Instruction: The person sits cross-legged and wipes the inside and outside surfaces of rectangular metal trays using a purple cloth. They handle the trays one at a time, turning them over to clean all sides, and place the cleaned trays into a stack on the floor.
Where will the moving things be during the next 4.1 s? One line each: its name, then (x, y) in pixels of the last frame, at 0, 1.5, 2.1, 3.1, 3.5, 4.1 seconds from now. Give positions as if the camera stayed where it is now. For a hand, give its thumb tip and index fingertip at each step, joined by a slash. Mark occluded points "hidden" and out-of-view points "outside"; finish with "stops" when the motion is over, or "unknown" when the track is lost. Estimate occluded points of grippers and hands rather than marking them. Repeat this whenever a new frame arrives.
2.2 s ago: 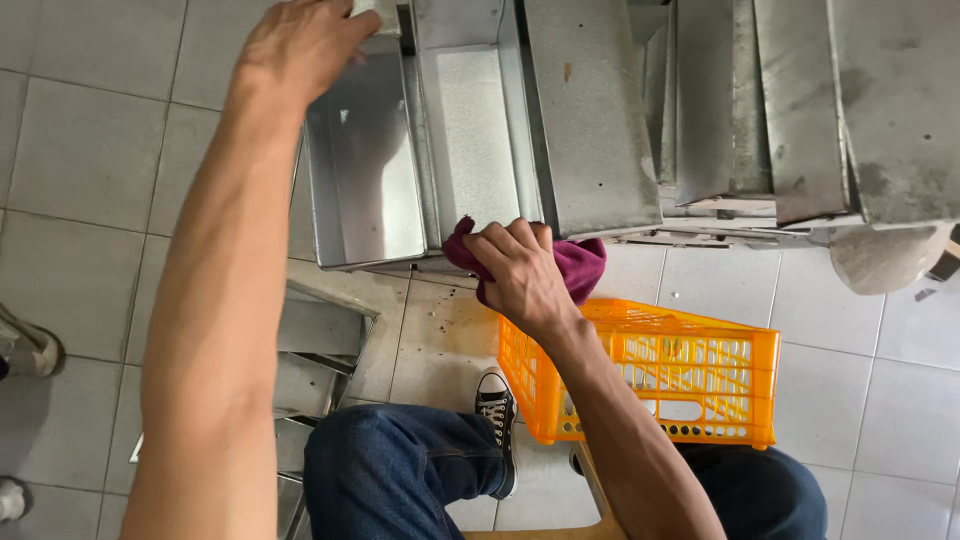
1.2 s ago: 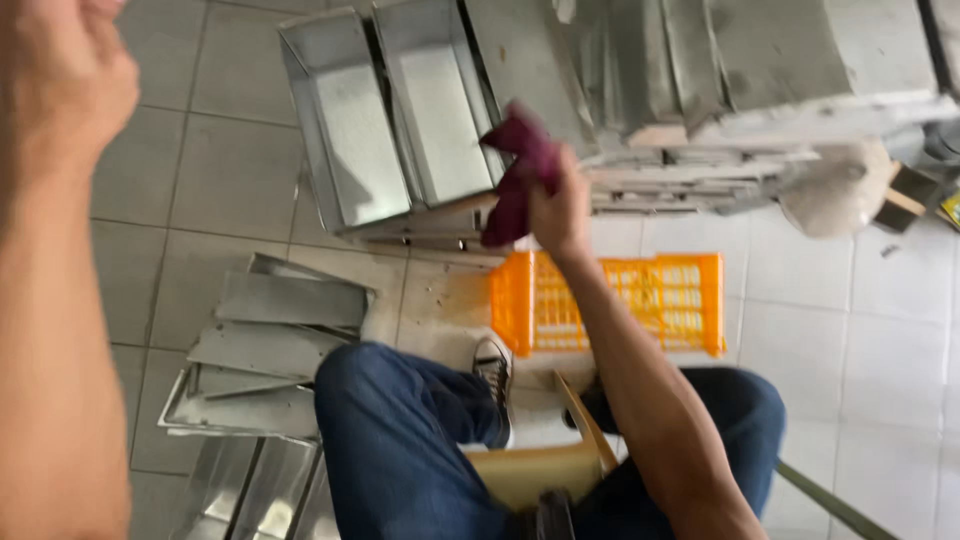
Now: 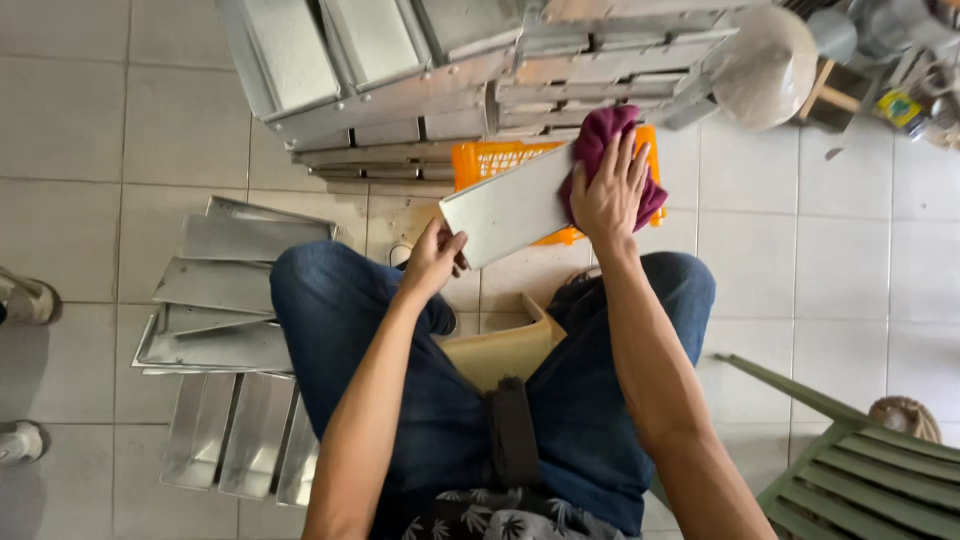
purple cloth: (612, 162) (527, 195) (483, 210) (588, 168) (496, 228) (496, 225)
flat rectangular metal tray: (528, 202) (548, 207) (554, 197) (537, 215) (556, 209) (555, 214)
right hand: (574, 183)/(611, 144) (489, 242)/(490, 220) (471, 247)/(469, 226) (572, 189)/(573, 172) (480, 279)/(481, 266) (469, 265)/(476, 247)

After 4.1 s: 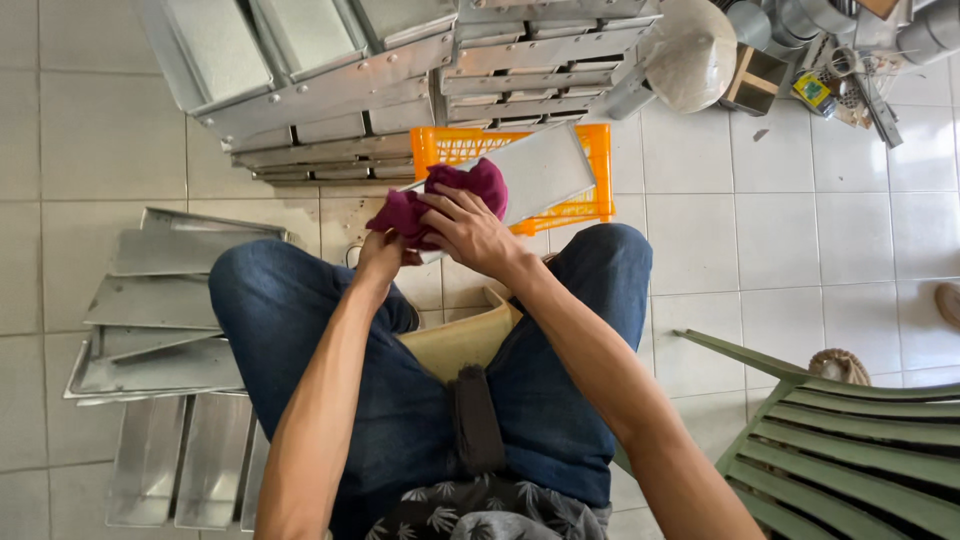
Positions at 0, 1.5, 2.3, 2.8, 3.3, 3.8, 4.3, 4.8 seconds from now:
purple cloth: (442, 199) (650, 153) (482, 162) (454, 204) (441, 194) (453, 191) (451, 196) (500, 234)
flat rectangular metal tray: (502, 189) (477, 155) (486, 184) (497, 175) (500, 177) (496, 177) (495, 184) (491, 188)
left hand: (415, 227)/(418, 220) (444, 245)/(431, 247) (409, 229)/(412, 220) (410, 225)/(413, 216) (415, 225)/(416, 214) (412, 226)/(415, 212) (410, 223)/(412, 209) (405, 217)/(404, 207)
right hand: (419, 242)/(425, 223) (693, 133)/(688, 119) (479, 184)/(461, 156) (446, 245)/(424, 232) (424, 232)/(407, 215) (434, 235)/(422, 217) (441, 245)/(428, 232) (492, 286)/(489, 282)

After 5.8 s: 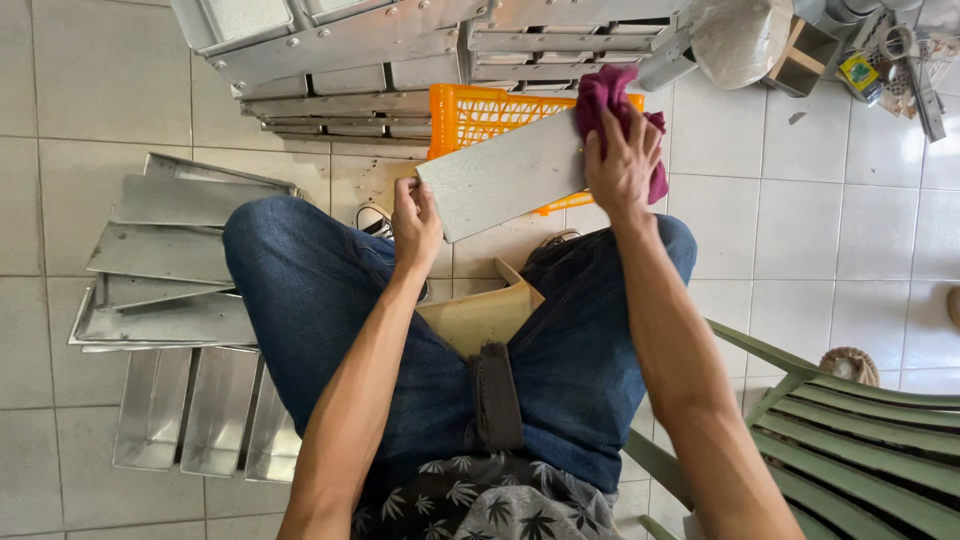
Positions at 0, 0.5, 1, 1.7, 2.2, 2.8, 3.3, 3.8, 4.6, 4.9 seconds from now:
purple cloth: (615, 127) (503, 153) (509, 152) (477, 172) (480, 158) (488, 155) (486, 170) (495, 178) (488, 170) (501, 190)
flat rectangular metal tray: (518, 168) (516, 166) (525, 159) (525, 155) (528, 150) (534, 166) (530, 164) (529, 159) (531, 170) (531, 169)
left hand: (423, 189)/(422, 189) (413, 189)/(411, 186) (414, 187)/(421, 181) (416, 197)/(426, 191) (439, 204)/(427, 176) (448, 209)/(431, 174) (445, 203)/(436, 171) (439, 196)/(436, 170) stops
right hand: (589, 142)/(598, 114) (479, 180)/(473, 147) (485, 194)/(477, 162) (466, 229)/(451, 214) (447, 195)/(435, 173) (460, 197)/(447, 177) (469, 217)/(453, 202) (478, 232)/(461, 217) (468, 214)/(452, 194) (487, 239)/(456, 221)

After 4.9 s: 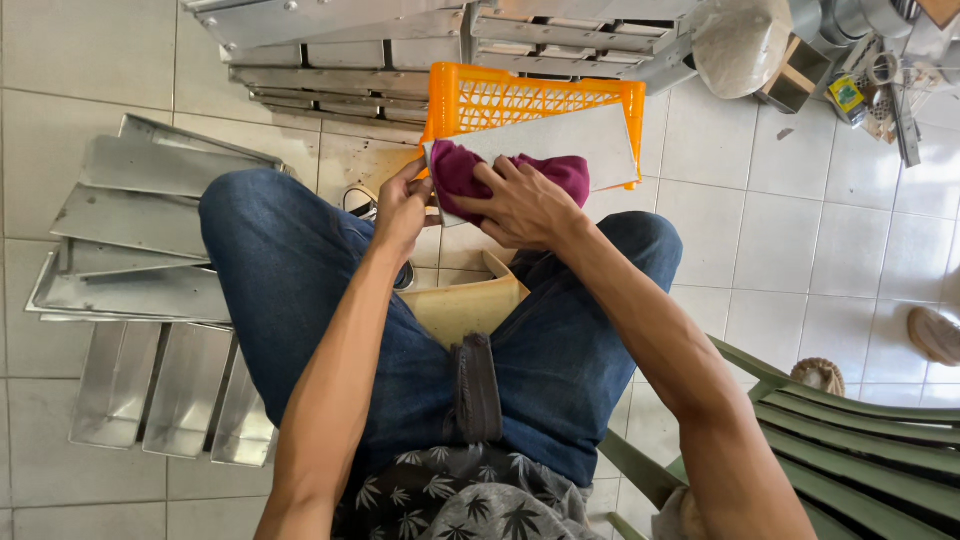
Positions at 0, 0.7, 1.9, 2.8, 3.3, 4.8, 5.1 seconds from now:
purple cloth: (502, 180) (567, 143) (708, 122) (533, 205) (471, 180) (479, 171) (529, 191)
flat rectangular metal tray: (533, 162) (532, 166) (504, 123) (517, 119) (462, 151) (417, 125) (373, 95)
left hand: (434, 184)/(439, 159) (442, 187)/(441, 167) (397, 119)/(403, 95) (468, 141)/(459, 96) (442, 142)/(491, 129) (396, 156)/(449, 119) (331, 125)/(399, 62)
right hand: (484, 229)/(454, 208) (527, 163)/(533, 144) (721, 118)/(718, 108) (559, 153)/(540, 165) (489, 189)/(478, 172) (461, 234)/(467, 203) (542, 227)/(531, 203)

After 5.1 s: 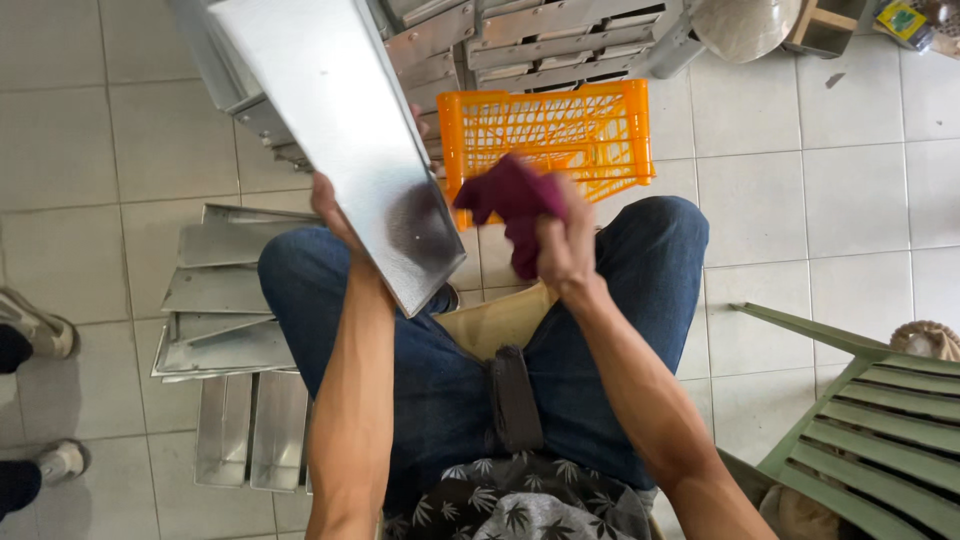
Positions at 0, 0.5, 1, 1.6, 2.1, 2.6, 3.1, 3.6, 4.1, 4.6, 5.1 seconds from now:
purple cloth: (513, 204) (410, 197) (531, 225) (586, 167) (643, 109) (526, 87) (558, 55) (602, 143) (575, 187) (547, 134) (487, 182)
flat rectangular metal tray: (357, 153) (367, 160) (382, 150) (464, 156) (516, 183) (525, 157) (518, 150) (509, 152) (521, 183) (507, 209) (490, 211)
left hand: (326, 185)/(376, 120) (346, 202)/(367, 148) (337, 163)/(412, 116) (439, 156)/(361, 137) (479, 185)/(463, 199) (482, 168)/(495, 140) (469, 167)/(477, 136) (460, 171)/(463, 152) (505, 202)/(475, 150) (505, 259)/(541, 239) (446, 253)/(487, 232)
right hand: (533, 234)/(518, 214) (394, 268)/(378, 227) (561, 230)/(559, 227) (596, 191)/(599, 187) (718, 80)/(689, 75) (502, 178)/(499, 126) (514, 108)/(519, 56) (629, 135)/(608, 121) (556, 153)/(564, 175) (519, 163)/(542, 116) (475, 238)/(469, 197)

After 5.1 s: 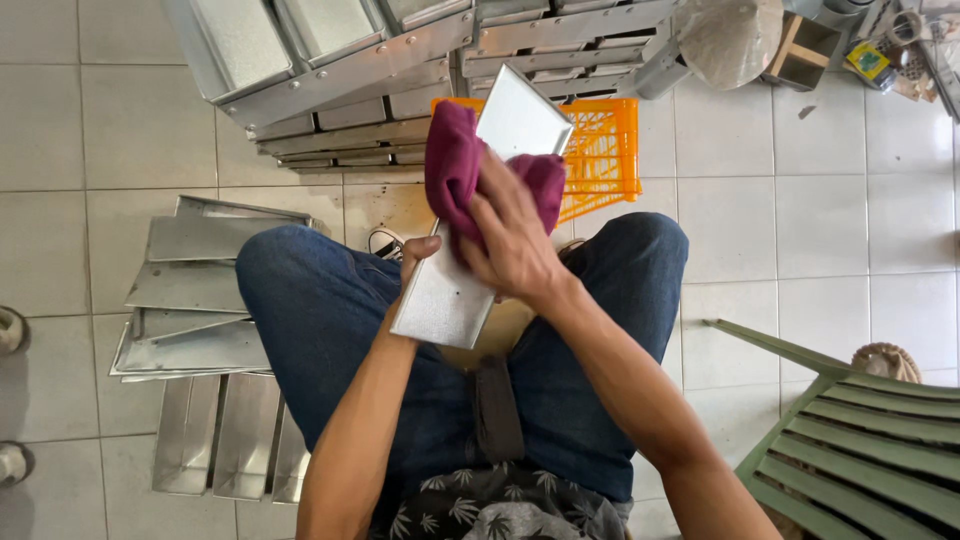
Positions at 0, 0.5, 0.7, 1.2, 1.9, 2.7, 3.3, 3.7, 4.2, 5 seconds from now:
purple cloth: (483, 177) (534, 125) (548, 130) (427, 278) (487, 290) (561, 196) (473, 200) (464, 169) (466, 198) (567, 129)
flat rectangular metal tray: (483, 207) (479, 223) (482, 210) (428, 138) (449, 92) (455, 137) (463, 136) (460, 125) (455, 120) (494, 209)
left hand: (436, 246)/(479, 227) (447, 265)/(511, 253) (448, 263)/(507, 248) (403, 194)/(441, 196) (501, 188)/(434, 104) (434, 193)/(432, 161) (425, 202)/(430, 174) (436, 200)/(440, 165) (405, 200)/(456, 174) (475, 295)/(477, 217)
right hand: (467, 233)/(465, 190) (539, 147)/(543, 135) (549, 159)/(549, 143) (439, 314)/(437, 296) (500, 217)/(483, 210) (607, 136)/(586, 135) (438, 261)/(448, 220) (438, 234)/(440, 189) (441, 261)/(445, 219) (558, 136)/(571, 99)

